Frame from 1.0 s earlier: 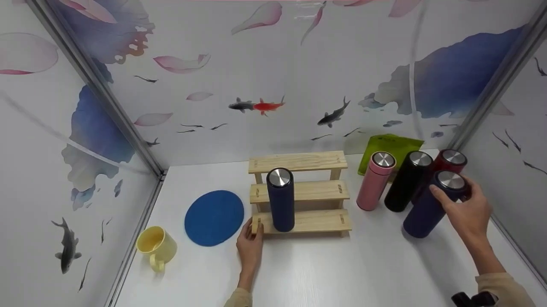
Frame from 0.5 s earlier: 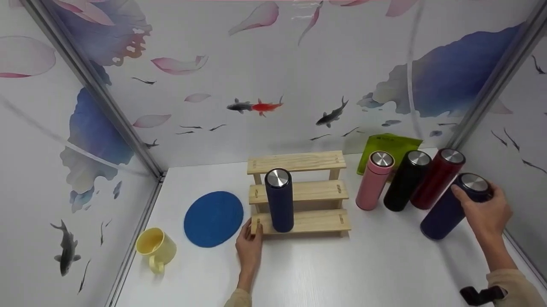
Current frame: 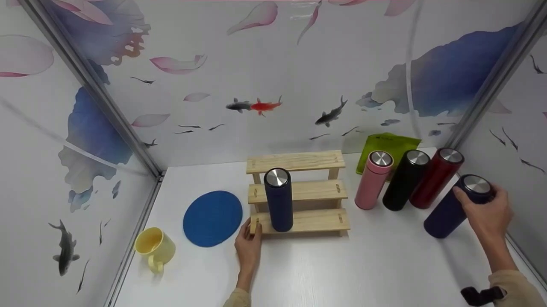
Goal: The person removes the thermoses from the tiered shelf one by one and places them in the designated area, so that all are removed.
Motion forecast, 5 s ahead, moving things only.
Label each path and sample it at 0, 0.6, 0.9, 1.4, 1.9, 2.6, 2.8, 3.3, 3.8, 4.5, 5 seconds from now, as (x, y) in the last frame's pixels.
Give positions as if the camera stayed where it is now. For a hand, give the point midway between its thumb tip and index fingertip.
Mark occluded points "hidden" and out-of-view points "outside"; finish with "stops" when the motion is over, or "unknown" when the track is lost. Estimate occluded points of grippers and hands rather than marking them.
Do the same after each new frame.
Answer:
dark blue thermos: (279, 200) (279, 200) (279, 200) (279, 200) (279, 200) (279, 200) (279, 200) (279, 200) (279, 200) (294, 200) (312, 199)
right hand: (474, 187) (479, 172) (463, 167) (419, 170) (372, 171) (322, 182) (309, 185) (288, 185) (279, 185) (296, 185) (317, 183)

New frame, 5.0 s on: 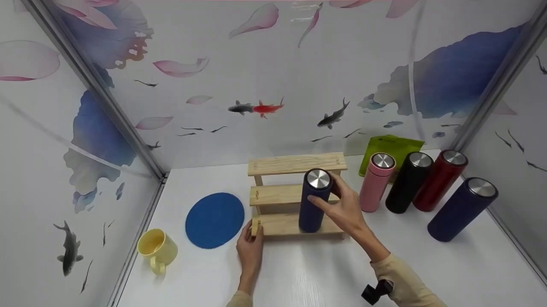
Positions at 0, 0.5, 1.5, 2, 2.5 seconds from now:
dark blue thermos: (314, 201) (338, 201) (394, 204) (409, 206) (420, 208)
right hand: (318, 185) (344, 185) (403, 186) (421, 188) (432, 190)

